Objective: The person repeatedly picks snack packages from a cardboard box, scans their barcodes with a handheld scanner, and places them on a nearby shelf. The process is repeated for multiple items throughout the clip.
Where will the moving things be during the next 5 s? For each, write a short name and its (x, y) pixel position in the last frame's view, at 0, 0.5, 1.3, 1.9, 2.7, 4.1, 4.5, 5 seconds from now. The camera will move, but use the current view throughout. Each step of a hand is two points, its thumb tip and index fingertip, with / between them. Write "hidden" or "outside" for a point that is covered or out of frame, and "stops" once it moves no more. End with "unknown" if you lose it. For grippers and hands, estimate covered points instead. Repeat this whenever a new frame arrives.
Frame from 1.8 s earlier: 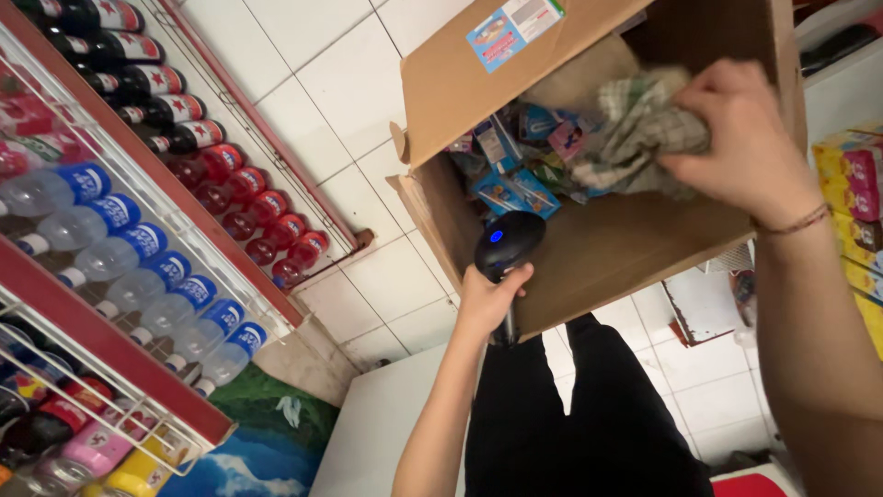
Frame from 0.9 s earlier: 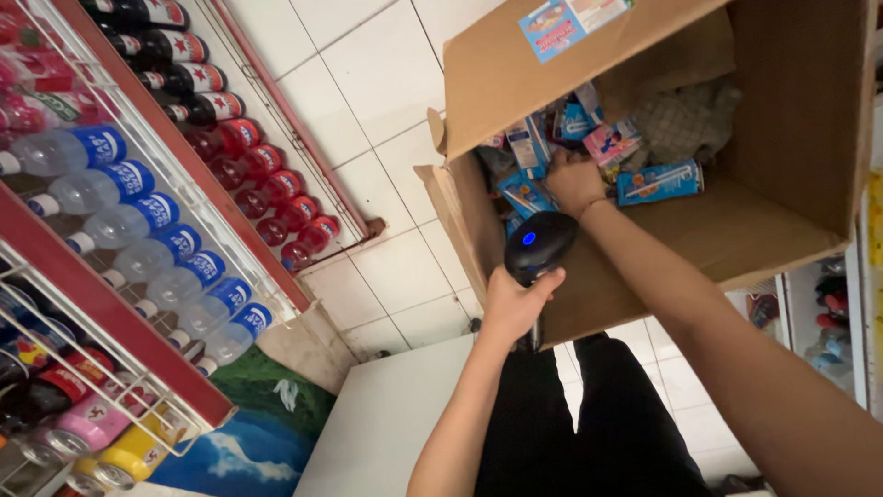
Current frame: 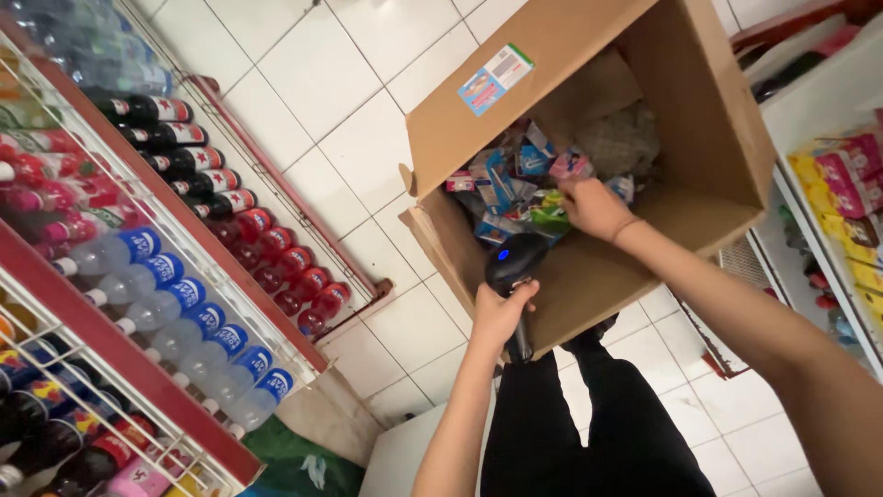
black handheld barcode scanner: (515, 264) (536, 277) (642, 403) outside outside hidden hidden hidden
green and yellow jelly bag: (546, 213) (591, 279) (768, 365) outside outside hidden hidden hidden
left hand: (534, 286)/(531, 287) (554, 317)/(546, 284) (679, 465)/(676, 399) outside outside unknown
right hand: (566, 204)/(565, 196) (617, 243)/(608, 249) (878, 355)/(880, 341) outside outside unknown

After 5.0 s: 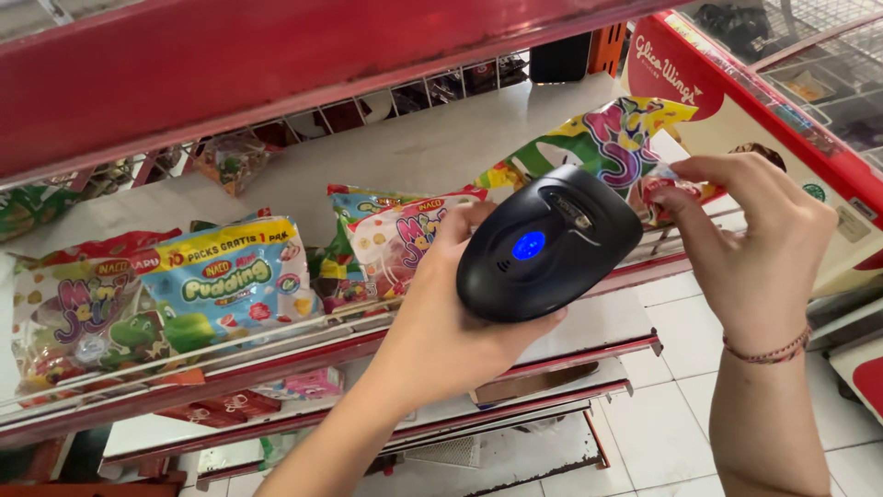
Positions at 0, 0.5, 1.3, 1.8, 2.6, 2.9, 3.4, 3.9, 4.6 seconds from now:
black handheld barcode scanner: (548, 246) (564, 248) outside outside outside outside outside outside outside
green and yellow jelly bag: (600, 155) (565, 177) hidden hidden hidden hidden hidden hidden hidden
left hand: (559, 311)/(527, 218) (569, 312)/(552, 264) outside outside outside outside outside outside outside
right hand: (661, 184)/(689, 166) (650, 220)/(653, 226) (443, 452)/(431, 444) outside outside outside outside outside outside

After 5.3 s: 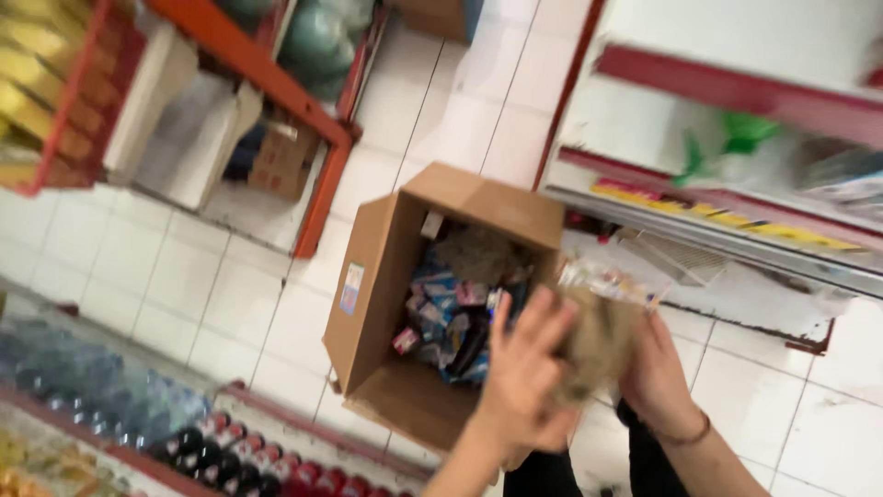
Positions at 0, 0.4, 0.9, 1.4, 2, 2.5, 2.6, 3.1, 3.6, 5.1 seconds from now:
green checked cloth: (476, 253) (476, 253) (476, 253) (476, 253) (476, 253) (476, 253) (476, 253) (476, 253) (476, 253) (524, 278)
plain olive-brown cloth: (593, 342) outside hidden outside outside hidden outside outside (775, 472) (442, 325)
red and white Mini Jelly bag: (607, 286) (796, 312) outside outside outside outside outside outside outside (574, 284)
left hand: (579, 395)/(570, 360) outside outside outside outside unknown
right hand: (623, 316)/(610, 284) (844, 403)/(813, 360) outside outside outside outside outside outside outside (587, 290)/(560, 280)

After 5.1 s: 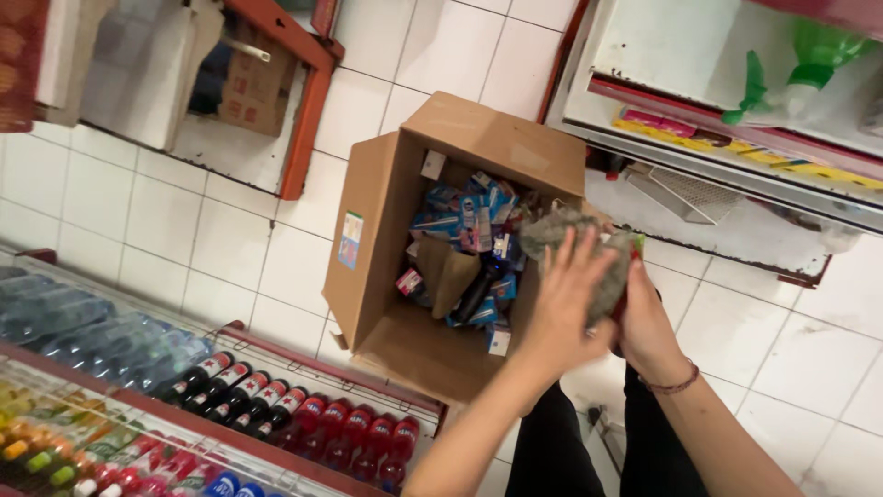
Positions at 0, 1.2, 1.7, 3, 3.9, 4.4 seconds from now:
black handheld barcode scanner: (483, 280) hidden hidden (514, 271) outside outside
green checked cloth: (573, 253) (554, 332) (532, 302) (448, 299) stops
red and white Mini Jelly bag: (621, 248) (601, 308) (601, 332) (633, 302) outside outside
left hand: (598, 320)/(606, 258) (628, 395)/(618, 394) (552, 340)/(551, 307) (511, 300)/(518, 291) outside outside
right hand: (638, 258)/(602, 241) (629, 341)/(633, 278) (624, 380)/(591, 314) (659, 331)/(656, 303) outside outside

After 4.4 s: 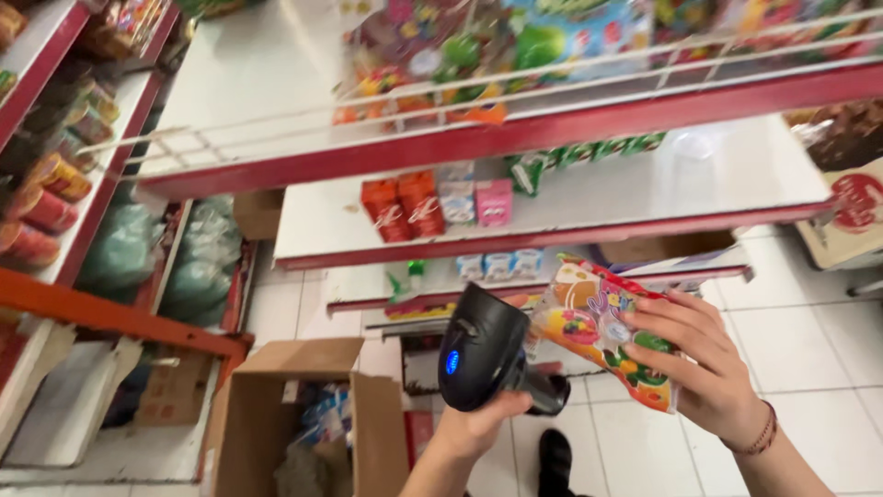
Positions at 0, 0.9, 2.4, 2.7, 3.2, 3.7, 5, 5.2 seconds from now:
black handheld barcode scanner: (486, 351) (628, 158) (623, 54) (565, 73) (427, 366) outside outside outside
green checked cloth: (304, 472) (304, 472) (304, 472) (304, 472) (304, 472) (304, 472) (337, 408) (349, 412)
red and white Mini Jelly bag: (607, 326) (709, 56) outside outside hidden hidden hidden hidden
left hand: (531, 403)/(521, 321) (669, 196)/(604, 68) (629, 111)/(622, 59) (604, 122)/(572, 60) (461, 384)/(448, 377) outside (344, 496)/outside (343, 496)/outside
right hand: (635, 359)/(629, 341) (742, 118)/(805, 49) (728, 24)/(721, 11) (747, 39)/outside (512, 290)/(512, 272) (386, 472)/(376, 463) (362, 387)/(341, 387) (395, 444)/(389, 442)

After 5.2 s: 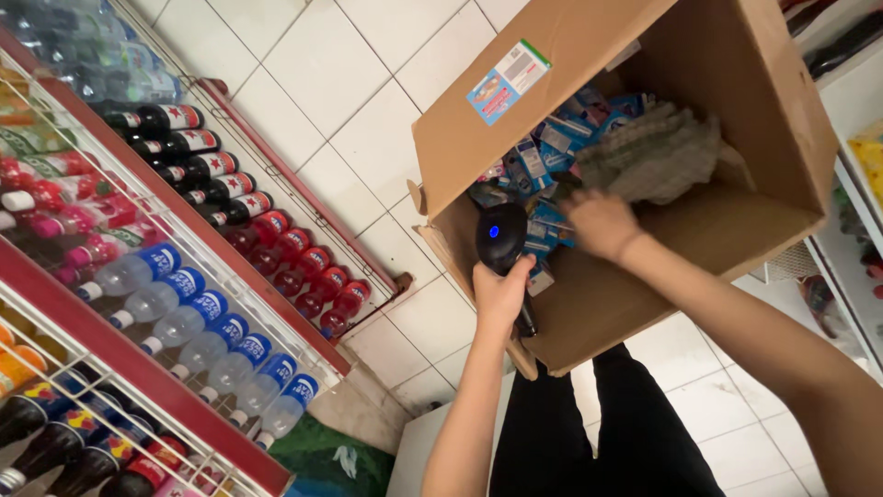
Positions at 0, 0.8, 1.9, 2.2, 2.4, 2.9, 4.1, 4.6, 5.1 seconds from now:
black handheld barcode scanner: (501, 239) (512, 239) (665, 415) outside outside outside outside outside hidden
blue and yellow pudding bag: hidden hidden (856, 438) outside outside outside outside outside hidden
left hand: (531, 256)/(527, 265) (540, 257)/(524, 246) (690, 490)/(686, 438) outside outside outside outside outside unknown
right hand: (581, 228)/(571, 211) (533, 216)/(535, 209) outside/(879, 417) outside outside outside outside outside unknown

